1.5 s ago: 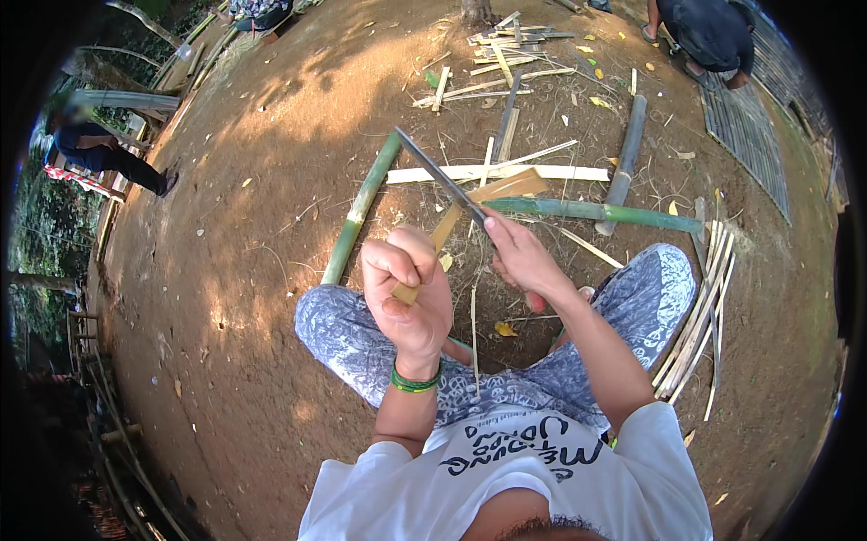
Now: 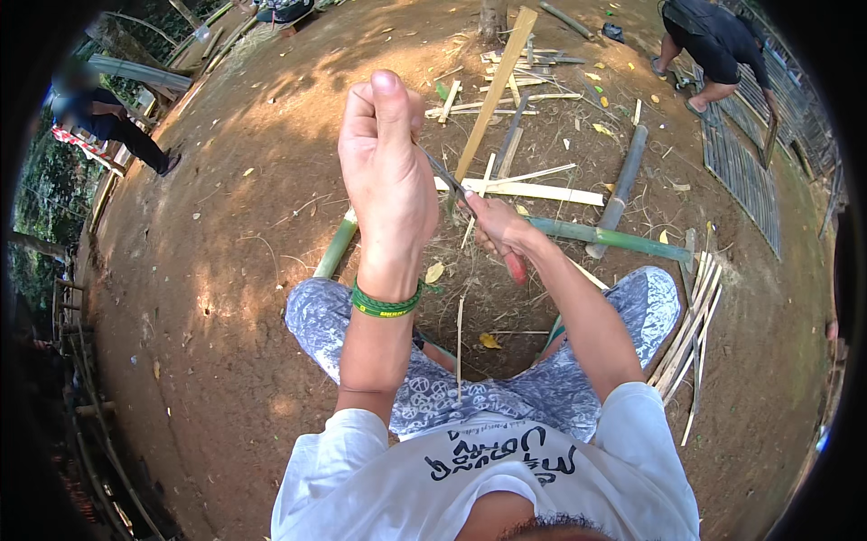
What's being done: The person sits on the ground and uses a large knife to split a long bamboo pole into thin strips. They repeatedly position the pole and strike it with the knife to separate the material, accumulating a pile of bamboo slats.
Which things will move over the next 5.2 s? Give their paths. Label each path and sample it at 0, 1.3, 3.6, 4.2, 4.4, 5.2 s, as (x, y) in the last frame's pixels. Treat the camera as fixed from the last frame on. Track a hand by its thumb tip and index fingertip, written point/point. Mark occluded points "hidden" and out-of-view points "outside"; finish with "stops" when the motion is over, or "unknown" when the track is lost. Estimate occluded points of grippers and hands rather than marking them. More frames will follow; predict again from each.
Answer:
large knife with red-tipped handle: (465, 200) (463, 196) (483, 220) (529, 145) (558, 129) (580, 106)
long green-backed bamboo strip: (444, 193) hidden (334, 95) (486, 192) (515, 178) (515, 146)
thin pale bamboo strip: (493, 97) (453, 120) (576, 158) stops
left hand: (371, 79)/(410, 107) (367, 35)/(403, 79) (92, 147)/(140, 139) (315, 314)/(337, 319) (326, 301)/(343, 267) (490, 232)/(507, 219)
right hand: (470, 195)/(470, 223) (464, 191)/(470, 202) (478, 227)/(486, 243) (512, 143)/(501, 150) (530, 129)/(527, 135) (565, 106)/(551, 138)

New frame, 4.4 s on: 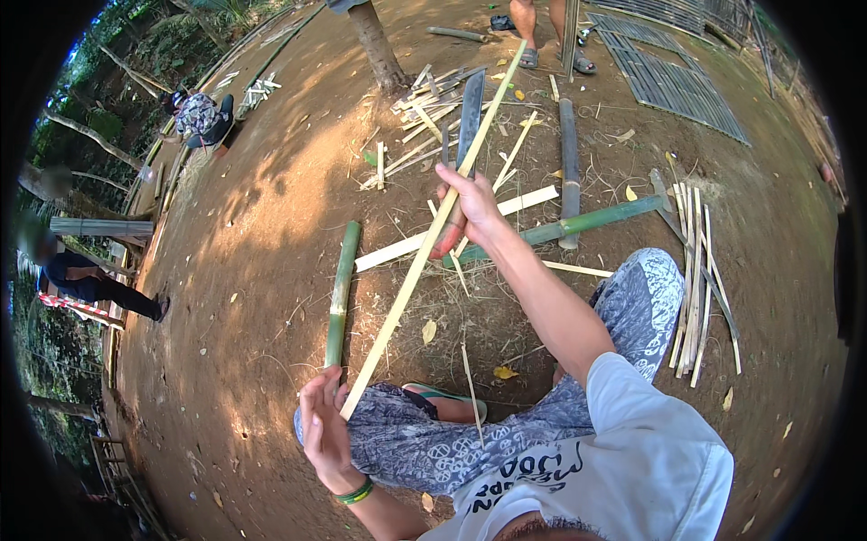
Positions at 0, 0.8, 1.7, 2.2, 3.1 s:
large knife with red-tipped handle: (463, 153) (460, 124) (531, 76) (542, 86) (423, 218)
long green-backed bamboo strip: (436, 227) (418, 198) (478, 185) (466, 215) (421, 243)
left hand: (310, 416)/(315, 378) (430, 295)/(444, 272) (451, 340)/(468, 328) (455, 340)/(482, 341) (430, 313)/(445, 319)
right hand: (435, 168)/(438, 174) (440, 136)/(453, 170) (492, 126)/(494, 110) (509, 105)/(502, 92) (491, 214)/(499, 200)

